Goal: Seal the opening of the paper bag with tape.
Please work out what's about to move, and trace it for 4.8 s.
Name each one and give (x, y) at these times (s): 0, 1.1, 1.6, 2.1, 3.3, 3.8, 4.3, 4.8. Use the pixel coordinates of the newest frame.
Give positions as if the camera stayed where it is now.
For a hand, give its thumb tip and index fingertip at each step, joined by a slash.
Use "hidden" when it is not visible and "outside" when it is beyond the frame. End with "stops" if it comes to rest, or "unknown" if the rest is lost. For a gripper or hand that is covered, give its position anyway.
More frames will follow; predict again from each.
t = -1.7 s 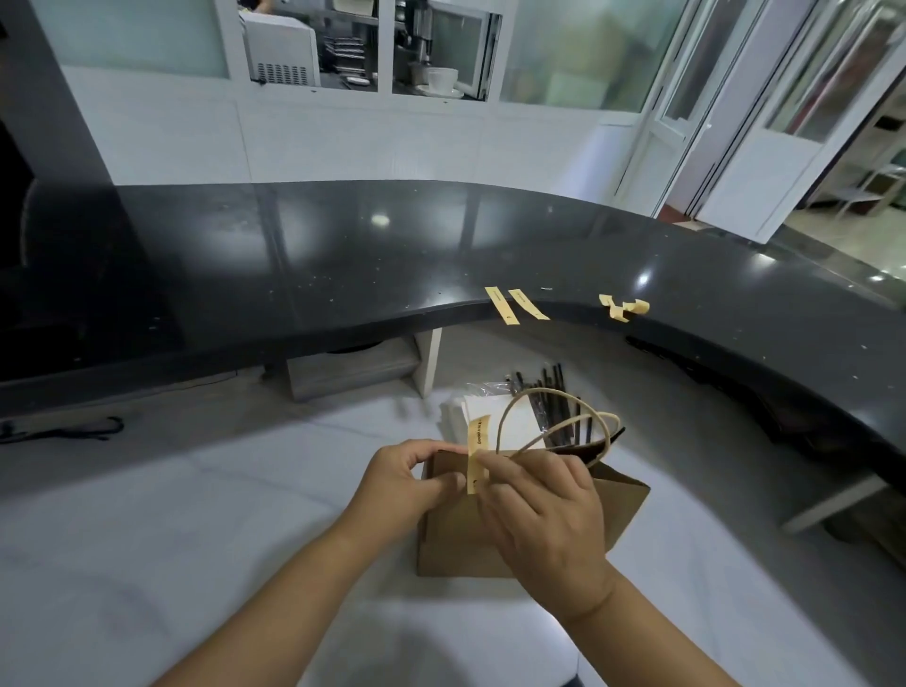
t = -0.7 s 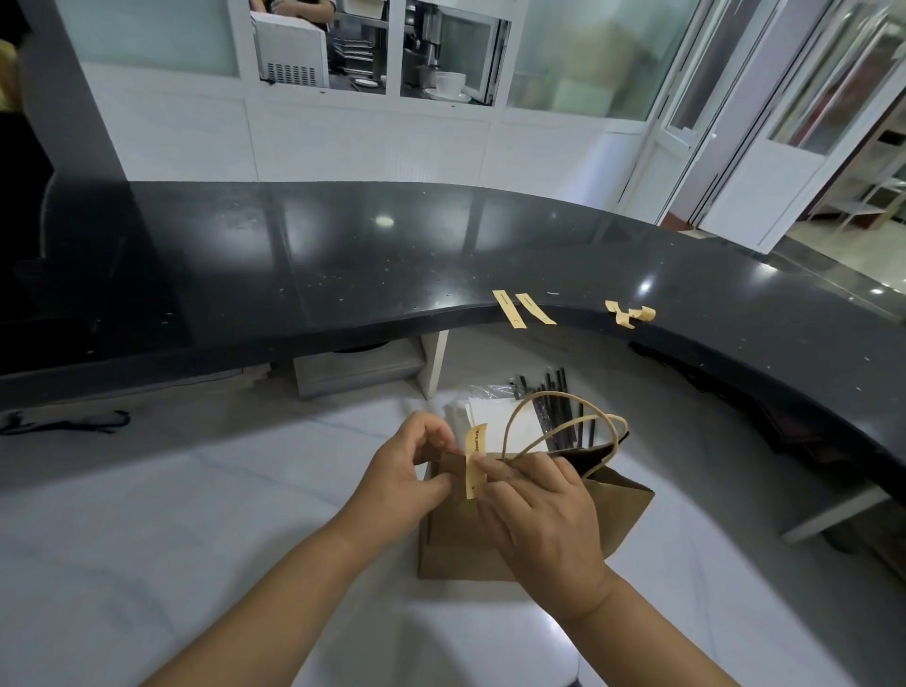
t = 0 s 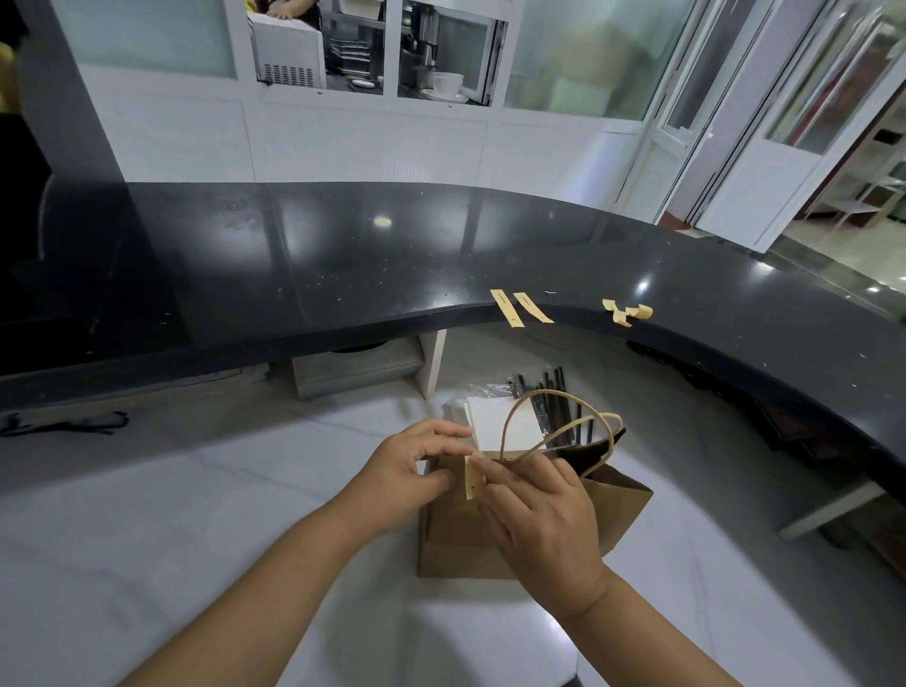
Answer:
brown paper bag with handles: (521, 514) (523, 514) (522, 517) (525, 518) (515, 540) (514, 537) (535, 533) (530, 529)
tan tape strip: (471, 475) (469, 471) (474, 465) (472, 470) (470, 472) (451, 468) (447, 466) (443, 464)
left hand: (454, 471)/(482, 453) (461, 465)/(482, 455) (477, 467)/(478, 466) (480, 446)/(465, 466) (468, 496)/(471, 472) (447, 490)/(464, 476) (584, 516)/(565, 459) (591, 478)/(579, 417)
right hand: (479, 473)/(490, 493) (476, 489)/(470, 473) (474, 515)/(479, 518) (476, 530)/(481, 535) (540, 566)/(540, 573) (584, 499)/(630, 426) (594, 500)/(614, 418) (597, 495)/(598, 458)

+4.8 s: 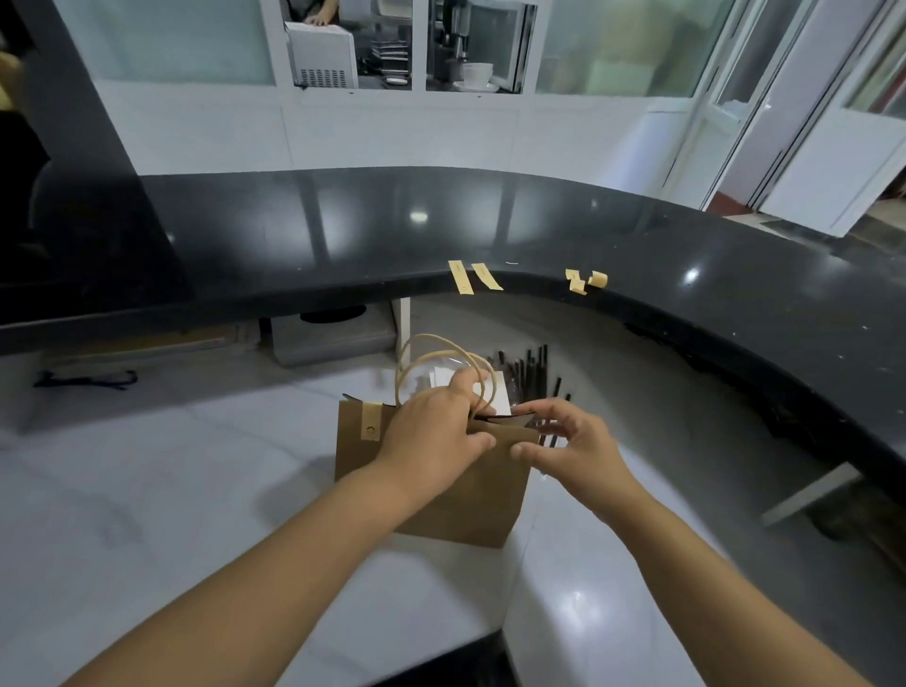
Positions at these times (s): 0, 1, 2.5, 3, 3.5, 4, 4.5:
tan tape strip: (575, 282) (575, 282) (519, 326) (508, 401) stops
left hand: (497, 430)/(491, 371) (493, 417)/(502, 377) (494, 414)/(501, 378) (492, 417)/(495, 371) (491, 414)/(495, 344) (493, 409)/(494, 331) (493, 407)/(492, 329)
right hand: (506, 448)/(511, 413) (577, 314)/(573, 307) (530, 318)/(530, 317) (514, 384)/(514, 390) (505, 384)/(508, 392) stops

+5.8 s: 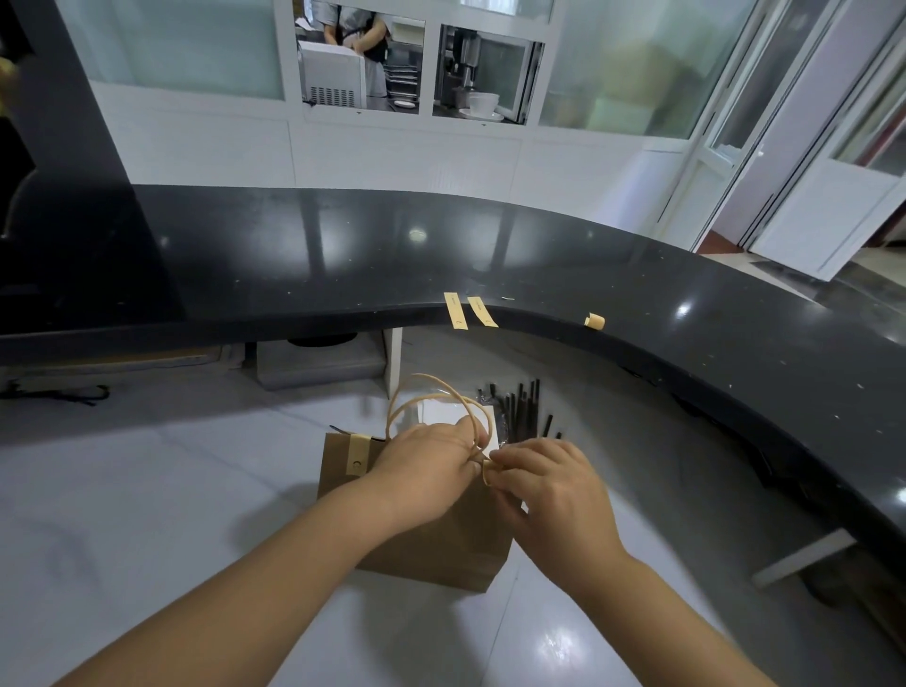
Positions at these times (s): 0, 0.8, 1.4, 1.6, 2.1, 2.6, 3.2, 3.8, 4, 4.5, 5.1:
brown paper bag with handles: (420, 514) (422, 517) (422, 518) (421, 518) (418, 521) (417, 522) (422, 530) (404, 523) (402, 521) (397, 522) (402, 544)
tan tape strip: (357, 455) (357, 455) (357, 455) (357, 455) (357, 455) (357, 455) (355, 455) (354, 456) (351, 454) (348, 455) (383, 580)
tan tape strip: (487, 472) (492, 483) (492, 482) (492, 478) (489, 479) (490, 484) (487, 484) (480, 488) (476, 487) (473, 490) (488, 493)
left hand: (479, 452)/(486, 433) (492, 456)/(488, 449) (489, 466)/(488, 457) (480, 480)/(485, 439) (458, 476)/(469, 447) (454, 466)/(479, 402) (388, 476)/(395, 448) (357, 461)/(361, 401) (360, 467)/(368, 411) (351, 465)/(368, 415) (336, 464)/(356, 488)
right hand: (491, 475)/(484, 483) (488, 468)/(493, 464) (484, 478)/(488, 470) (485, 477)/(485, 465) (477, 482)/(475, 468) (483, 494)/(480, 485) (480, 496)/(484, 493) (479, 496)/(475, 491) (475, 495)/(473, 488) (474, 497)/(474, 482) (451, 585)/(525, 521)

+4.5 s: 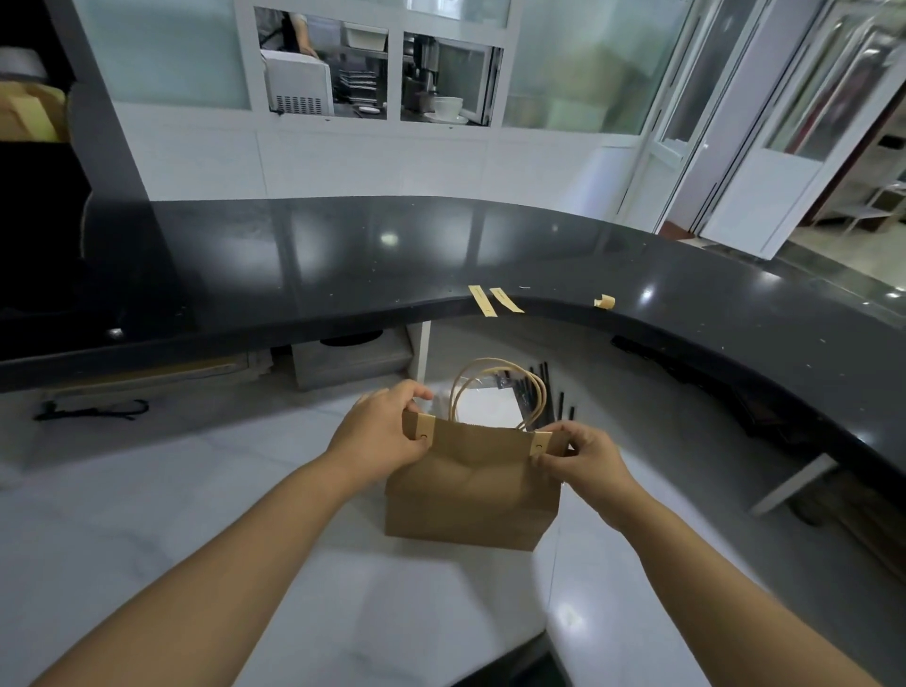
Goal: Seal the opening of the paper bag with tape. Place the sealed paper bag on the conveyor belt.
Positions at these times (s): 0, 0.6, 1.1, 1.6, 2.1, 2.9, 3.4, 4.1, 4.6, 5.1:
brown paper bag with handles: (471, 483) (480, 500) (482, 522) (485, 537) (545, 575) outside hidden hidden hidden outside
tan tape strip: (425, 429) (482, 523) stops
left hand: (426, 438)/(434, 394) (425, 434)/(439, 454) (437, 499)/(456, 480) (425, 595)/(455, 516) (479, 615)/(510, 545) outside unknown
right hand: (532, 456)/(530, 443) (523, 530)/(572, 474) (515, 549)/(554, 537) (514, 568)/(493, 553) (598, 630)/(553, 604) outside unknown

